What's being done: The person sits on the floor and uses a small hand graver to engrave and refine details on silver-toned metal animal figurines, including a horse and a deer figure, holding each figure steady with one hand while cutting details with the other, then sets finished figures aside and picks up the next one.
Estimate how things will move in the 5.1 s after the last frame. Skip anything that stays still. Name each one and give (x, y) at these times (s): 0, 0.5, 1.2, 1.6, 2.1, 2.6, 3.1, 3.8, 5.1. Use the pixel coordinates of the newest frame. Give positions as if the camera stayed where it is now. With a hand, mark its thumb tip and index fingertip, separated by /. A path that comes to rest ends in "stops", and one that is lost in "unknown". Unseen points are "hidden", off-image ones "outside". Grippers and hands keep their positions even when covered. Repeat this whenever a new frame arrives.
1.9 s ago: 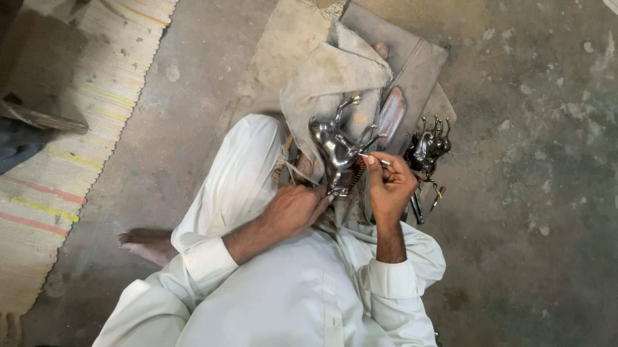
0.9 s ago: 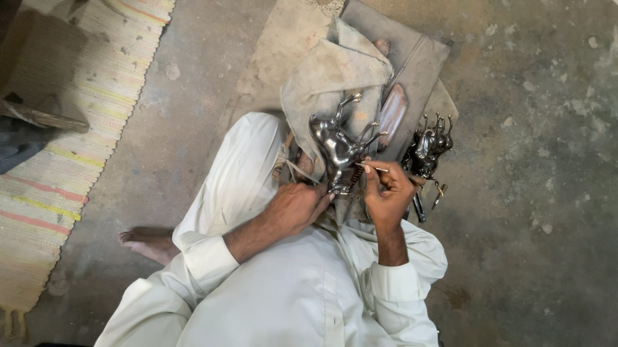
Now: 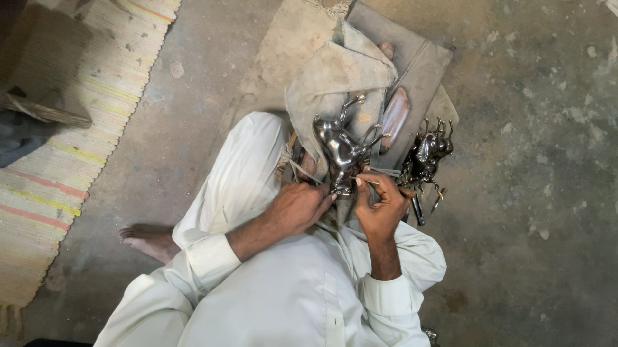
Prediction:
silver metal deer figurine: (342, 151) (342, 151) (364, 146) (390, 171) (374, 176) (372, 175) (374, 174) (372, 172) (369, 174)
wooden-handled hand graver: (380, 184) (394, 180) hidden hidden hidden (394, 234) (387, 227) (422, 195) (411, 176)
left hand: (333, 198)/(320, 199) (334, 200)/(322, 196) (339, 204)/(348, 197) (350, 187)/(390, 143) (354, 198)/(399, 149) (356, 193)/(398, 146) (358, 190)/(401, 148) (354, 188)/(397, 144) (352, 188)/(394, 146)
right hand: (360, 182)/(362, 177) (375, 173)/(376, 170) (351, 150)/(369, 131) (386, 167)/(386, 159) (407, 172)/(408, 161) (370, 227)/(379, 198) (349, 215)/(358, 199) (406, 190)/(423, 175) (388, 177)/(387, 171)

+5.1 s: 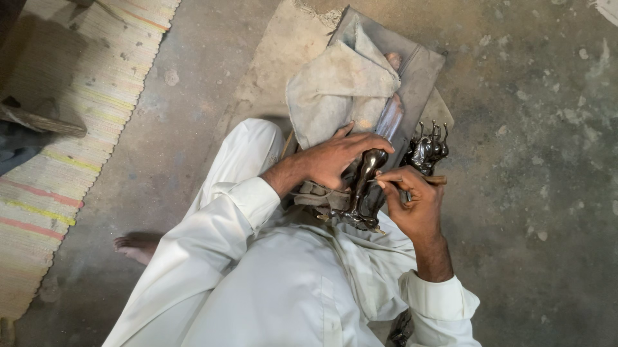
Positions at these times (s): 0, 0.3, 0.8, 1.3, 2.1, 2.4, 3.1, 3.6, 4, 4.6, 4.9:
silver metal deer figurine: (365, 178) (365, 178) (362, 177) (361, 176) (364, 176) (364, 175) (362, 175) (366, 173) (355, 173) (362, 157) (362, 155)
wooden-handled hand graver: (407, 180) (405, 186) (400, 192) (397, 196) (403, 183) (407, 180) (405, 187) hidden hidden hidden (420, 190)
left hand: (348, 193)/(389, 151) (349, 194)/(388, 150) (353, 192)/(386, 151) (360, 191)/(384, 150) (351, 188)/(386, 150) (350, 187)/(385, 149) (363, 189)/(384, 150) (352, 187)/(386, 150) (353, 171)/(371, 147) (334, 162)/(362, 133) (333, 162)/(363, 133)
right hand: (384, 182)/(382, 176) (381, 184)/(381, 179) (378, 189)/(380, 184) (375, 193)/(377, 190) (379, 180)/(380, 174) (385, 181)/(383, 175) (379, 187)/(379, 181) (382, 206)/(362, 218) (352, 216)/(339, 223) (385, 179)/(374, 187) (403, 182)/(408, 177)

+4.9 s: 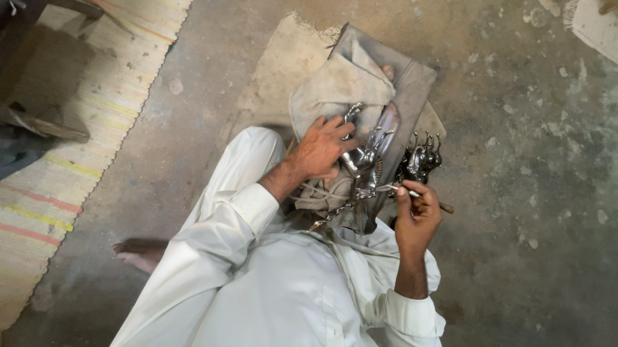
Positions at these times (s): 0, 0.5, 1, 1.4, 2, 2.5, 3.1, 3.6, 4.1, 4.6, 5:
wooden-handled hand graver: (417, 196) (396, 184) (396, 182) (394, 182) (396, 181) (399, 176) (396, 173) (396, 180) (398, 184) (416, 191) (395, 212)
left hand: (333, 169)/(361, 141) (356, 160)/(367, 144) (363, 165)/(375, 143) (362, 165)/(377, 142) (360, 162)/(378, 143) (363, 161)/(377, 143) (362, 163)/(380, 143) (366, 166)/(378, 144) (365, 164)/(379, 144) (363, 162)/(377, 142) (356, 162)/(370, 143)
right hand: (401, 188)/(405, 184) (377, 179)/(377, 172) (376, 179)/(376, 172) (377, 180)/(376, 175) (376, 185)/(375, 180) (378, 173)/(377, 167) (377, 173)/(375, 168) (378, 180)/(376, 175) (376, 186)/(377, 182) (395, 187)/(396, 184) (364, 203)/(380, 187)

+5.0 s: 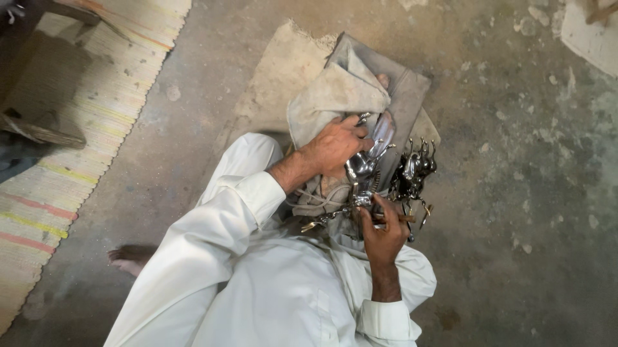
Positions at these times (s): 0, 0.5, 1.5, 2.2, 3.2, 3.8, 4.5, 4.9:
silver metal deer figurine: (361, 168) (371, 181) (355, 177) (346, 188) (363, 198) (352, 194) stops
wooden-handled hand graver: (391, 218) (442, 211) (377, 174) (380, 180) (394, 194) (394, 185) (391, 168) (392, 169)
left hand: (353, 168)/(366, 149) (350, 192)/(353, 172) (354, 208)/(342, 184) (348, 145)/(352, 126) (335, 174)/(353, 161) (341, 154)/(345, 144) stops
right hand: (361, 208)/(376, 193) (419, 196)/(420, 192) (354, 169)/(369, 149) (342, 178)/(368, 152) (340, 229)/(402, 177) (379, 182)/(382, 173) (369, 166)/(370, 160) (371, 168)/(370, 164)

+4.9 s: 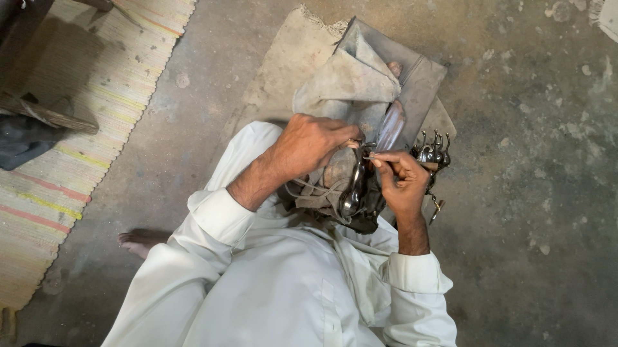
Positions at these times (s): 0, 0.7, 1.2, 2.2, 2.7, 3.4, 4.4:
silver metal deer figurine: (356, 186) (356, 186) (355, 186) (356, 188) (362, 203) stops
wooden-handled hand graver: (400, 162) (399, 165) (397, 168) (396, 180) (402, 196) (406, 201) (404, 195)
left hand: (349, 145)/(354, 135) (349, 145)/(355, 136) (349, 144)/(356, 135) (349, 149)/(355, 139) (367, 169)/(377, 154) (378, 168)/(382, 156) (380, 174)/(376, 157)
right hand: (378, 161)/(377, 156) (376, 164)/(377, 161) (376, 166)/(376, 164) (374, 177)/(376, 174) (380, 187)/(384, 185) (383, 192)/(385, 189) (385, 185)/(387, 183)

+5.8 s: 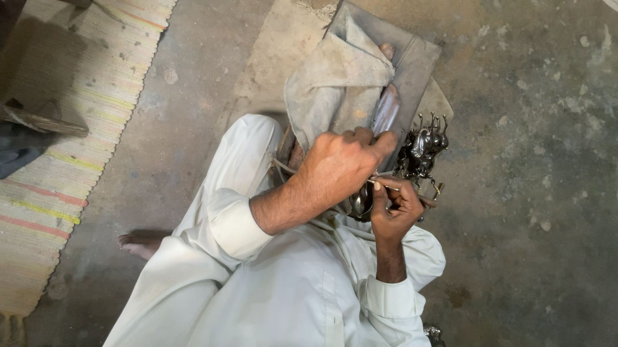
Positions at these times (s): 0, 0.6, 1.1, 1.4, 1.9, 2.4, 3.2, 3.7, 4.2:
silver metal deer figurine: (363, 194) (356, 183) (353, 180) (353, 181) (353, 181) (353, 181) (352, 180) (355, 180) (370, 180)
wooden-handled hand graver: (400, 191) (398, 184) (395, 152) (395, 153) (394, 153) (395, 157) (396, 163) (403, 174) (390, 184)
left hand: (374, 155)/(383, 137) (347, 154)/(358, 140) (334, 147)/(341, 137) (331, 148)/(344, 136) (335, 147)/(344, 136) (338, 147)/(347, 135) (339, 147)/(346, 136) (336, 147)/(349, 134) (358, 136)/(364, 125)
right hand: (378, 183)/(381, 180) (379, 178)/(381, 175) (372, 149)/(373, 145) (371, 151)/(372, 148) (371, 154)/(372, 152) (371, 158)/(372, 156) (372, 162)/(374, 161) (385, 164)/(387, 163) (352, 198)/(392, 171)

